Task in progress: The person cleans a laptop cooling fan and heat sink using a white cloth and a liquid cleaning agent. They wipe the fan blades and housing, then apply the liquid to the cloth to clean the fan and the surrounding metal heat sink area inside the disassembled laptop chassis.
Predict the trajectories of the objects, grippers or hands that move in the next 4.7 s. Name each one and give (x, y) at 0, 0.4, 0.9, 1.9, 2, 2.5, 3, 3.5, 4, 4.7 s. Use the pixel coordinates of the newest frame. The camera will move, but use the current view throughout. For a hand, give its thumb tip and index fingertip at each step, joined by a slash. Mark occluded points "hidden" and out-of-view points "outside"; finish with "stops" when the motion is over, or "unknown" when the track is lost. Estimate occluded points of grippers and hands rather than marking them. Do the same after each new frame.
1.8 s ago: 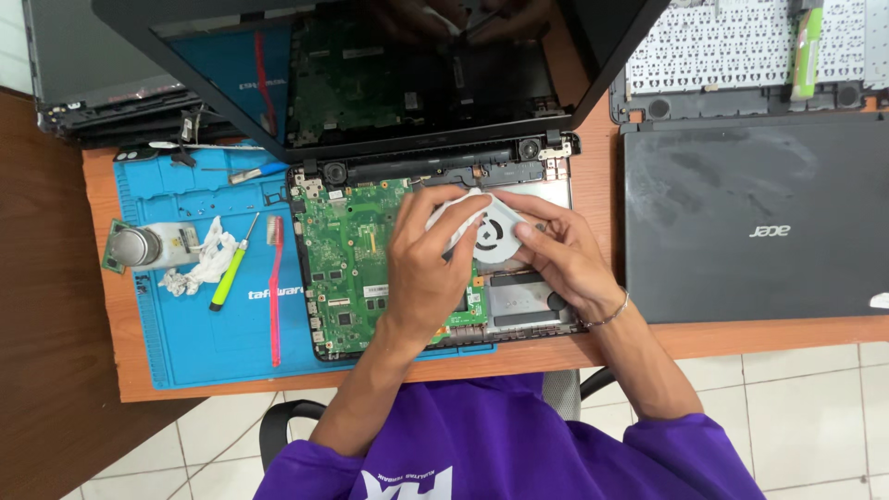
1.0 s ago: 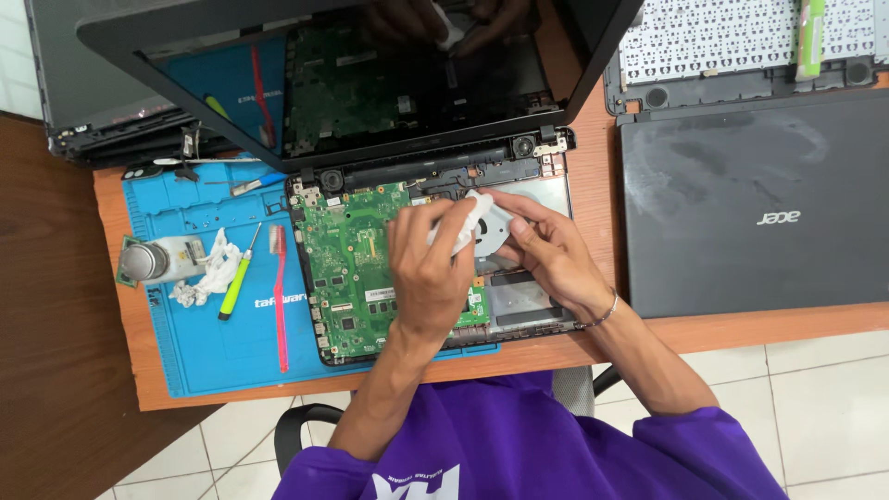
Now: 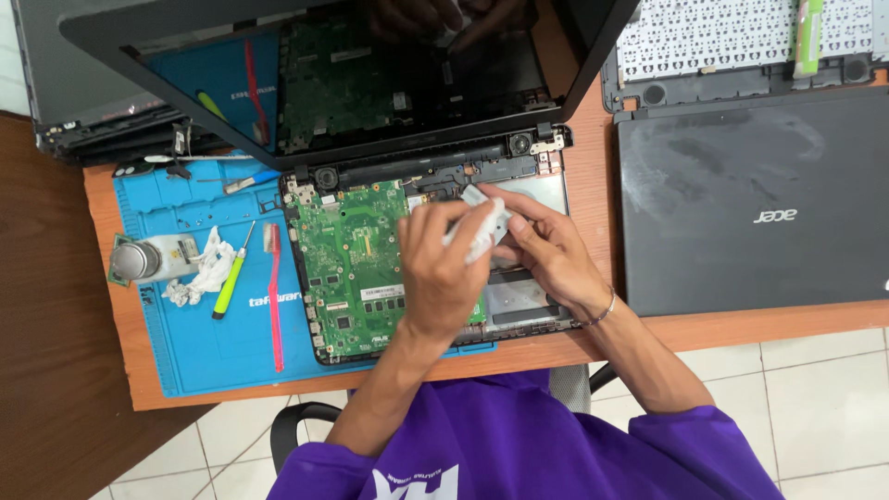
white wiping cloth: (479, 233) (461, 214) (483, 226) (455, 207) (456, 214) (484, 222) (490, 253) (484, 249) (489, 223) (483, 242)
left hand: (491, 233)/(489, 203) (476, 213)/(470, 187) (496, 227)/(491, 206) (468, 199)/(461, 180) (468, 207)/(462, 186) (494, 226)/(489, 202) (493, 259)/(499, 230) (494, 248)/(491, 220) (498, 228)/(497, 196) (494, 245)/(499, 217)
right hand: (510, 218)/(484, 192) (509, 218)/(486, 189) (511, 217)/(487, 188) (511, 214)/(489, 184) (515, 217)/(492, 187) (515, 214)/(492, 188) (521, 206)/(497, 175) (518, 207)/(495, 177) stops

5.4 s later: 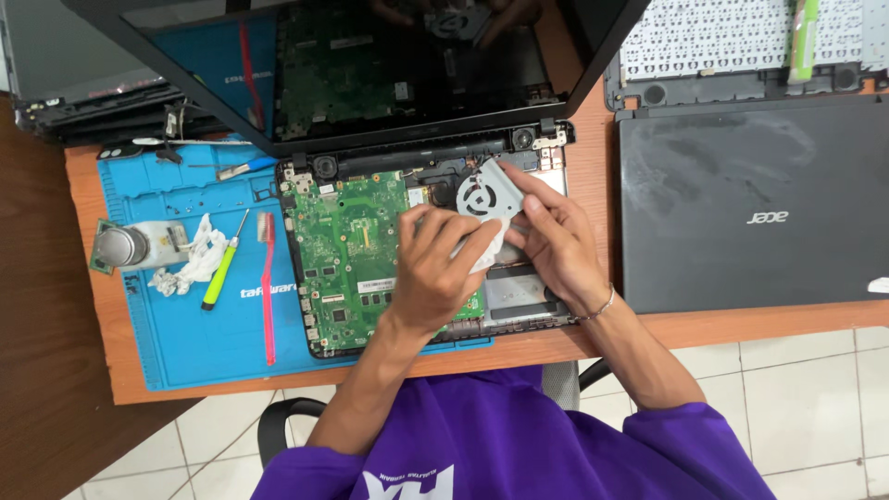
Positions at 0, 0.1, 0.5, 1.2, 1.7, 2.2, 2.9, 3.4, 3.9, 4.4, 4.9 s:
white wiping cloth: (488, 246) (498, 241) (473, 242) (494, 238) (488, 235) (497, 230) (499, 230) (495, 231) (461, 242) (466, 242) (459, 213)
left hand: (490, 250)/(496, 221) (495, 244)/(506, 215) (472, 251)/(479, 217) (499, 247)/(504, 211) (498, 237)/(498, 204) (503, 236)/(506, 204) (506, 233)/(507, 202) (502, 233)/(504, 205) (470, 238)/(467, 212) (479, 239)/(471, 212) (469, 210)/(465, 183)

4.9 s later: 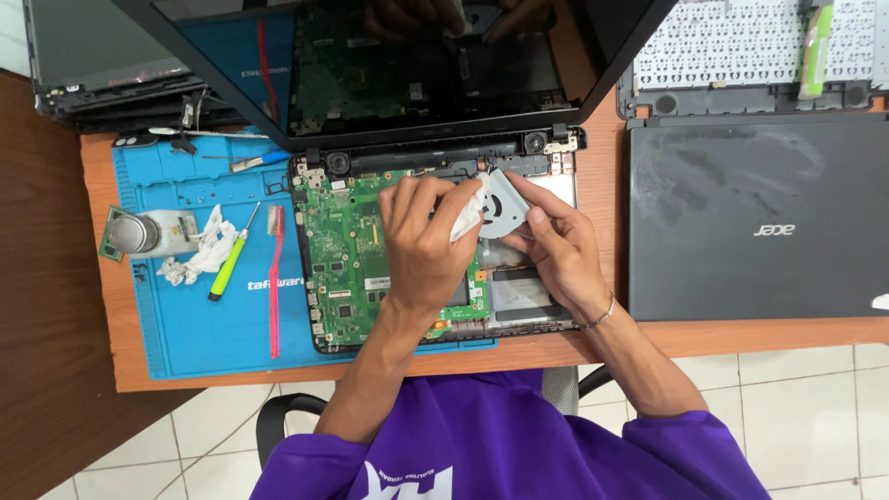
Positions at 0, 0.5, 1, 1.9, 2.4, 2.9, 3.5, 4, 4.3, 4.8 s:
white wiping cloth: (468, 214) (460, 220) (466, 232) (479, 231) (477, 237) (468, 229) (474, 236) (495, 246) (492, 249) (494, 234)
left hand: (478, 211)/(475, 184) (470, 220)/(468, 191) (477, 231)/(475, 201) (489, 233)/(491, 203) (487, 238)/(488, 205) (480, 228)/(477, 202) (487, 231)/(485, 204) (506, 242)/(506, 213) (504, 246)/(504, 218) (503, 235)/(508, 201)

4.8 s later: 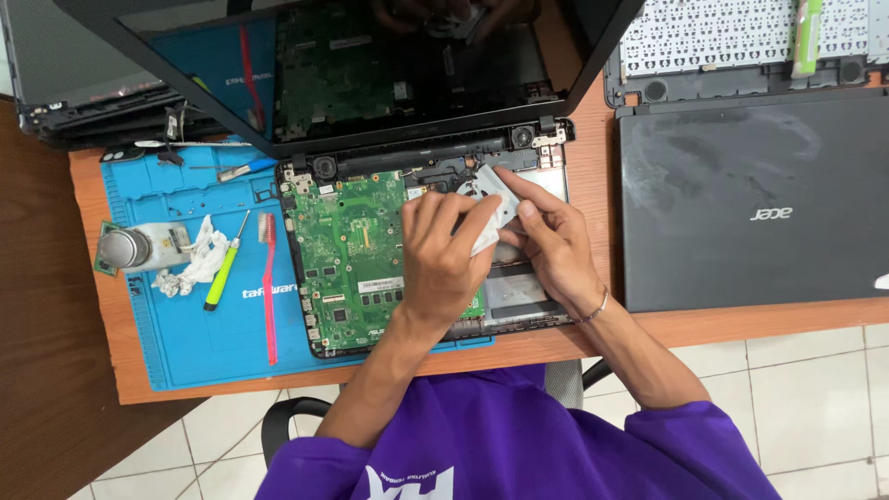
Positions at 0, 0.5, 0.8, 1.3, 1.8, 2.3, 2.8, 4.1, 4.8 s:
white wiping cloth: (485, 232) (475, 236) (474, 237) (480, 228) (481, 236) (469, 244) (468, 244) (464, 241) (436, 235)
left hand: (494, 233)/(497, 199) (475, 247)/(504, 212) (477, 247)/(502, 211) (491, 239)/(506, 207) (480, 250)/(508, 218) (475, 254)/(498, 224) (474, 255)/(499, 227) (480, 252)/(494, 222) (452, 243)/(463, 215)

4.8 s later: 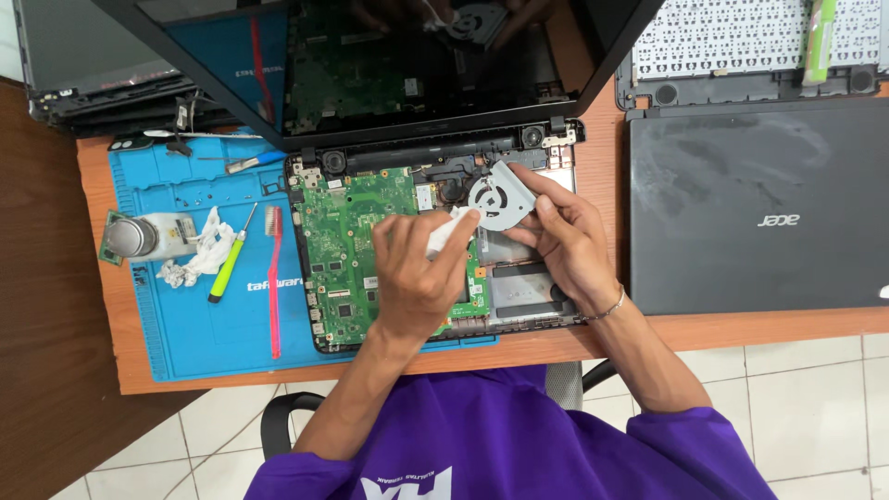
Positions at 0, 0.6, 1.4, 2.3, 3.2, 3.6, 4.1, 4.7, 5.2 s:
silver laptop cooling fan: (500, 196) (507, 200) (548, 217) (564, 220) (557, 217) (550, 215) (505, 190) (479, 195) (479, 196)
white wiping cloth: (446, 231) (442, 228) (491, 238) (501, 231) (497, 231) (489, 229) (447, 217) (423, 224) (423, 224)
left hand: (461, 240)/(473, 212) (459, 239)/(470, 206) (500, 231)/(508, 223) (529, 221)/(525, 215) (525, 222)/(518, 213) (517, 220)/(512, 209) (476, 199)/(469, 196) (451, 206)/(443, 204) (452, 208)/(444, 205)
right hand: (542, 195)/(514, 168) (547, 198)/(520, 168) (592, 221)/(570, 186) (607, 229)/(585, 197) (545, 238)/(568, 188) (534, 245)/(560, 185) (521, 237)/(540, 181) (509, 237)/(511, 224) (520, 228)/(529, 223)

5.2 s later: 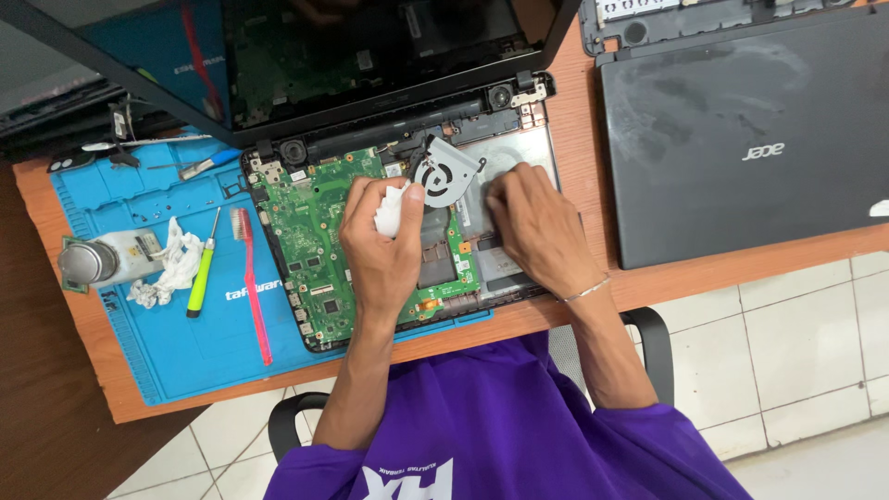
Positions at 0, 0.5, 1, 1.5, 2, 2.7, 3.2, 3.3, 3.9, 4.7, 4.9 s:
silver laptop cooling fan: (444, 174) (498, 168) (513, 176) (568, 150) (587, 144) (612, 133) (605, 133) (604, 135) (491, 181) (413, 188) (413, 188)
white wiping cloth: (390, 210) (433, 201) (446, 204) (474, 212) (530, 198) (556, 176) (547, 202) (548, 198) (398, 183) (391, 198) (437, 209)
left hand: (418, 189)/(410, 188) (463, 181)/(454, 179) (476, 188)/(471, 186) (463, 224)/(478, 210) (513, 201)/(519, 193) (534, 181)/(546, 178) (509, 208)/(541, 205) (517, 205)/(543, 196) (390, 195)/(392, 175) (391, 201)/(377, 194) (428, 213)/(420, 204)
right hand: (493, 202)/(501, 195) (583, 171)/(590, 167) (537, 179)/(533, 158) (599, 157)/(593, 145) (616, 156)/(613, 142) (634, 150)/(628, 138) (629, 152)/(623, 139) (628, 152)/(623, 139) (516, 174)/(510, 161) (439, 205)/(441, 158) (439, 240)/(437, 181)

